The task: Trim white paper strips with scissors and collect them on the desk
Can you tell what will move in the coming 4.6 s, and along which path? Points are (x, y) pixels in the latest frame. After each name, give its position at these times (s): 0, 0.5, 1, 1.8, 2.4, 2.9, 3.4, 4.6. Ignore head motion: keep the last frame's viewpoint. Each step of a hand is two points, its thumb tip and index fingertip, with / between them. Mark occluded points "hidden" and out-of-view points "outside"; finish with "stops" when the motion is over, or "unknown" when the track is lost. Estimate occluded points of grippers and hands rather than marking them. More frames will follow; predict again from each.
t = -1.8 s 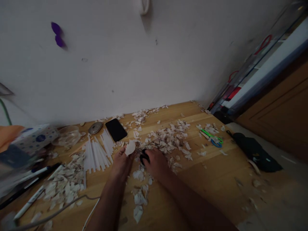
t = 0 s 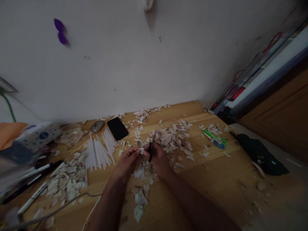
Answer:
black-handled scissors: (152, 146) (155, 143) (154, 144) (151, 146) (152, 146) (150, 147) (154, 145) (145, 147)
white paper piece: (141, 151) (145, 149) (145, 149) (144, 150) (143, 150) (142, 148) (138, 147) (132, 144)
left hand: (142, 150)/(142, 152) (145, 150)/(144, 150) (144, 150)/(143, 150) (145, 150)/(145, 154) (143, 149)/(143, 153) (144, 150)/(144, 150) (138, 148)/(137, 148) (133, 146)/(131, 145)
right hand: (143, 152)/(147, 149) (147, 148)/(149, 146) (146, 148)/(148, 146) (145, 150)/(148, 147) (145, 150)/(148, 147) (144, 152)/(146, 149) (148, 148)/(150, 146) (146, 154)/(142, 151)

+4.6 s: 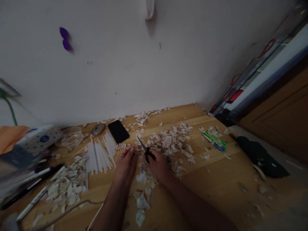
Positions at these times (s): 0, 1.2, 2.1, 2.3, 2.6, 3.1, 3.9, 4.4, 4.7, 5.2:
black-handled scissors: (146, 150) (143, 156) (143, 155) (145, 152) (146, 151) (152, 153) (167, 144) (176, 139) (172, 134) (155, 153)
white paper piece: (133, 147) (131, 148) (131, 148) (131, 148) (132, 147) (129, 147) (140, 151) (137, 149) (135, 149) (146, 153)
left hand: (135, 149)/(133, 148) (134, 148)/(133, 151) (133, 147)/(133, 150) (133, 147)/(132, 149) (134, 148)/(134, 149) (130, 149)/(129, 152) (139, 151)/(142, 155) (135, 150)/(139, 152) (135, 150)/(139, 152) (148, 156)/(148, 153)

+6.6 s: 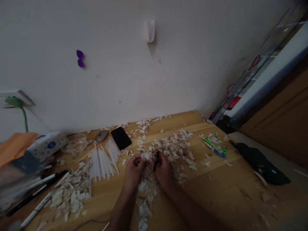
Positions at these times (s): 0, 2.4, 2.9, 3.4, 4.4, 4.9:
black-handled scissors: (156, 160) (116, 160) (115, 159) (111, 160) stops
small bunch of white paper scraps: (145, 212) hidden (182, 211) hidden hidden hidden
left hand: (147, 159)/(144, 158) (110, 155)/(112, 155) (110, 155)/(111, 155) (106, 156)/(106, 154) (106, 158)/(106, 154) (108, 157)/(108, 154)

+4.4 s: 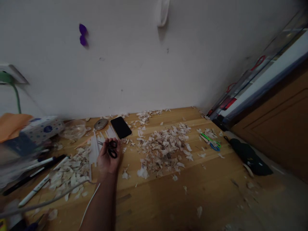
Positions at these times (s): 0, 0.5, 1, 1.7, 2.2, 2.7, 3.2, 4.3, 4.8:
black-handled scissors: (110, 147) (112, 147) (114, 147) (114, 146) (119, 146) (137, 148) (150, 149) (154, 143) (153, 141)
white paper piece: (142, 173) (142, 173) (142, 173) (143, 169) (135, 175) (135, 175) (135, 173) (142, 170) (143, 147)
left hand: (106, 145)/(107, 141) (108, 144)/(109, 140) (111, 143)/(112, 140) (111, 142)/(111, 139) (112, 139)/(119, 135) (135, 149)/(140, 138) (136, 174)/(135, 165) (142, 176)/(139, 174) (142, 143)/(138, 142)

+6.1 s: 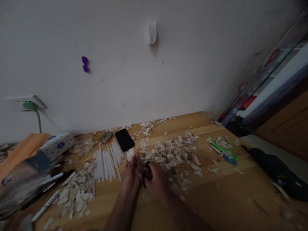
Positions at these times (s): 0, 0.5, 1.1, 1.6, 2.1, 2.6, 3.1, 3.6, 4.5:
left hand: (134, 158)/(133, 156) (136, 159)/(136, 159) (137, 158)/(136, 157) (136, 157)/(136, 157) (137, 157)/(136, 158) stops

